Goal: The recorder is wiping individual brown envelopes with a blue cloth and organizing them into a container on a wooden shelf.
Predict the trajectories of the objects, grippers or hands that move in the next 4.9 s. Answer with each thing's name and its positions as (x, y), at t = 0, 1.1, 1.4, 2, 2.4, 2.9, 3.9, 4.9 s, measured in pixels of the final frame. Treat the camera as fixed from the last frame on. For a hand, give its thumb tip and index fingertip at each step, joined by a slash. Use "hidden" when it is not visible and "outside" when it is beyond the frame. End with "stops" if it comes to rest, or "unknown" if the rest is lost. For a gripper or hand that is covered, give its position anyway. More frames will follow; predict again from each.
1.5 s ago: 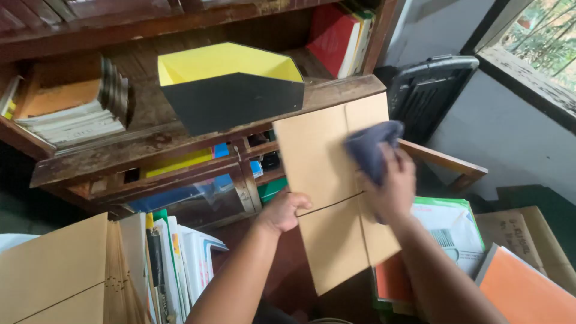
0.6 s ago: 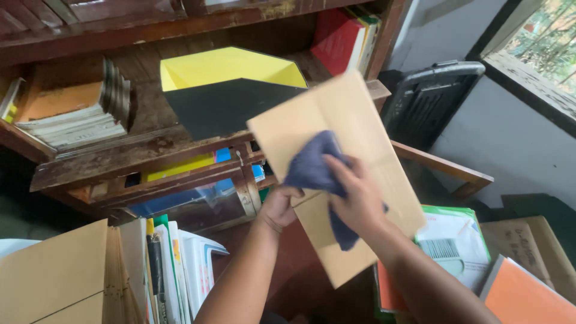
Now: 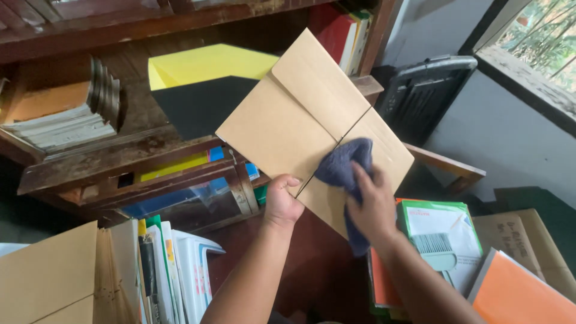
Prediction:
blue cloth: (347, 173) (380, 150) (386, 105) (367, 183) (406, 202) (369, 203) outside (315, 78)
brown envelope with elastic cord: (315, 144) (315, 172) (339, 206) (287, 154) (298, 201) (274, 173) (189, 14) (219, 40)
left hand: (291, 182)/(290, 179) (285, 207)/(289, 187) (304, 227)/(308, 209) (267, 196)/(263, 179) (259, 227)/(258, 206) (233, 201)/(232, 198) outside (150, 37)/(148, 32)
right hand: (351, 198)/(351, 163) (378, 177)/(389, 142) (375, 126)/(396, 93) (366, 204)/(373, 182) (411, 188)/(408, 170) (332, 177)/(331, 174) (254, 19)/(255, 3) (300, 49)/(310, 32)

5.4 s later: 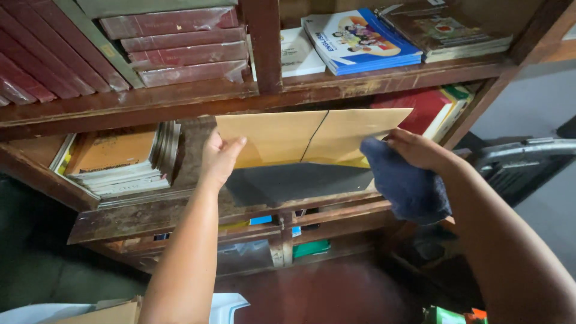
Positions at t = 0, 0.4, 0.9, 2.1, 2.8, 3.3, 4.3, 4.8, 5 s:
blue cloth: (405, 183) (401, 179) (395, 172) (379, 216) (211, 318) outside outside (172, 291) (154, 297)
brown envelope with elastic cord: (311, 138) (312, 151) (306, 151) (284, 137) (284, 137) hidden hidden hidden hidden
brown envelope with elastic cord: (104, 315) (104, 315) (104, 315) (104, 315) (104, 315) (104, 315) outside outside outside
left hand: (246, 142)/(238, 130) (251, 155)/(239, 144) (264, 140)/(256, 148) (263, 170)/(260, 163) outside/(218, 320) outside outside outside outside
right hand: (390, 146)/(386, 141) (382, 148)/(382, 148) (374, 142)/(375, 142) (369, 199)/(357, 180) (206, 307)/(206, 292) outside outside (155, 297)/(163, 273) (134, 302)/(141, 280)

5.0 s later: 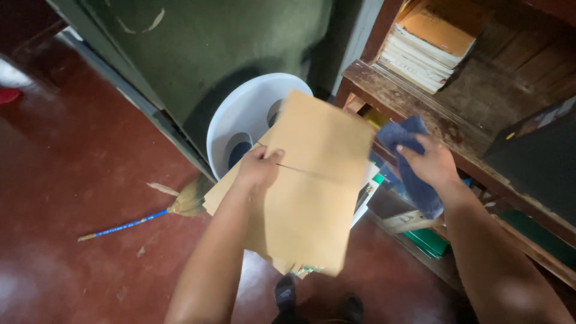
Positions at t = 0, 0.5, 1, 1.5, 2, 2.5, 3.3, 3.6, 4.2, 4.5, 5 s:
blue cloth: (408, 162) (280, 175) (251, 166) (341, 109) (315, 107) (306, 195) (287, 150) (355, 151) (431, 157) (418, 152) (304, 170)
brown envelope with elastic cord: (311, 180) (307, 200) (317, 204) (300, 186) (280, 195) (281, 196) (281, 196) (281, 196) (312, 177) (302, 201) (304, 219)
left hand: (283, 153)/(278, 154) (265, 197)/(260, 192) (271, 202)/(264, 193) (260, 189)/(253, 186) (312, 254)/(315, 235) (276, 208)/(262, 189) (277, 206)/(262, 189) (296, 203)/(274, 190) (298, 204)/(302, 194) (253, 177)/(251, 170) (320, 226)/(271, 194)
right hand: (400, 152)/(407, 142) (287, 193)/(274, 176) (251, 184)/(241, 166) (339, 113)/(343, 101) (318, 119)/(310, 102) (321, 209)/(306, 197) (286, 162)/(285, 148) (352, 156)/(359, 145) (427, 149)/(432, 142) (414, 144)/(421, 134) (309, 181)/(300, 169)

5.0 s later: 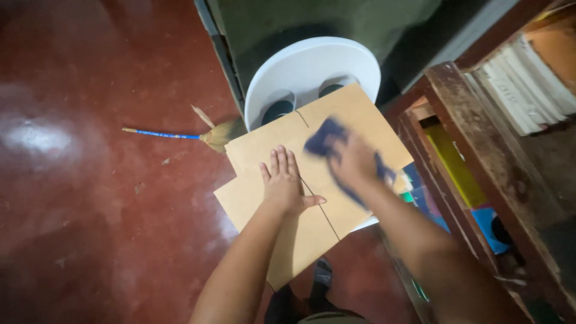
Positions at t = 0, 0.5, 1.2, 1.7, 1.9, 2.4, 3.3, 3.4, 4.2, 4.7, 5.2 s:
blue cloth: (331, 144) (331, 123) (456, 158) (404, 124) (356, 108) (335, 111) (410, 157) (415, 164) (342, 181) (344, 195) (344, 195)
brown envelope with elastic cord: (311, 191) (311, 191) (320, 149) (279, 175) (286, 163) (286, 163) (321, 169) (321, 171) (276, 146) hidden hidden
left hand: (324, 203)/(289, 153) (328, 202)/(290, 153) (275, 124)/(277, 126) (344, 218)/(345, 220) (300, 181)/(280, 146) (337, 200)/(311, 170) (273, 149)/(263, 134) (262, 147)/(254, 134) (181, 103)/(184, 69) outside unknown
right hand: (331, 157)/(328, 141) (322, 135)/(328, 119) (459, 151)/(475, 144) (401, 117)/(418, 97) (348, 113)/(358, 89) (329, 120)/(332, 106) (413, 141)/(428, 136) (418, 149)/(432, 143) (355, 158)/(378, 134) outside outside

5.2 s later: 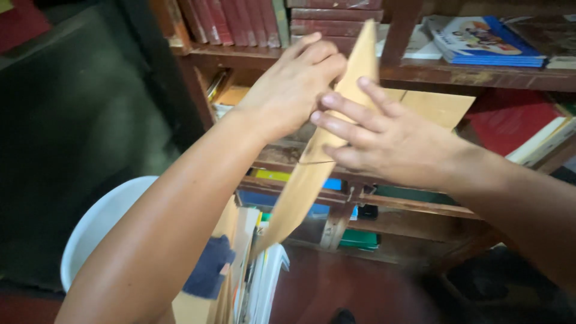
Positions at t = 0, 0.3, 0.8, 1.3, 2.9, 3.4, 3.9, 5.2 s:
brown envelope with elastic cord: (320, 153) (407, 127) (447, 62) (437, 80) (405, 108) (405, 109) (389, 115) (401, 122)
left hand: (328, 95)/(337, 81) (427, 69)/(431, 48) (500, 15)/outside (407, 60)/(414, 50) (370, 94)/(378, 82) (366, 99)/(373, 83) (349, 100)/(351, 82) (384, 118)/(379, 118)
right hand: (351, 155)/(329, 140) (409, 91)/(403, 86) (506, 43)/outside (478, 66)/(501, 50) (433, 105)/(441, 100) (430, 103)/(445, 78) (404, 107)/(406, 90) (444, 133)/(425, 127)

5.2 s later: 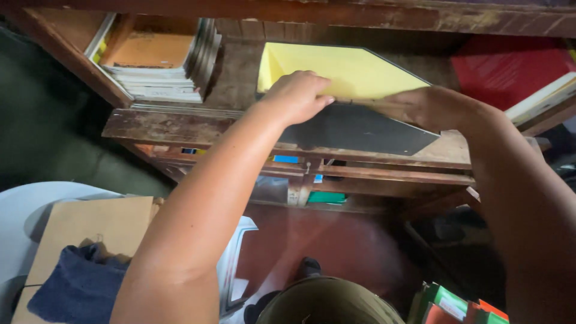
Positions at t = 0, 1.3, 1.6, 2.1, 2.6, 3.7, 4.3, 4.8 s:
blue cloth: (79, 286) (79, 286) (79, 286) (142, 256) (188, 232) (108, 192) (152, 215) (164, 181)
brown envelope with elastic cord: (353, 103) (284, 103) (284, 103) hidden hidden hidden hidden hidden
left hand: (328, 98)/(322, 95) (224, 133)/(210, 83) (105, 242)/(62, 218) (106, 323)/outside (143, 300)/(94, 313) (148, 267)/(102, 282) (150, 268)/(104, 281) (109, 283)/(81, 294)
right hand: (411, 116)/(387, 104) (305, 115)/(293, 78) (163, 204)/(144, 183) (99, 308)/(74, 289) (185, 251)/(150, 256) (80, 221)/(72, 206) (140, 234)/(112, 234) (125, 199)/(106, 184)

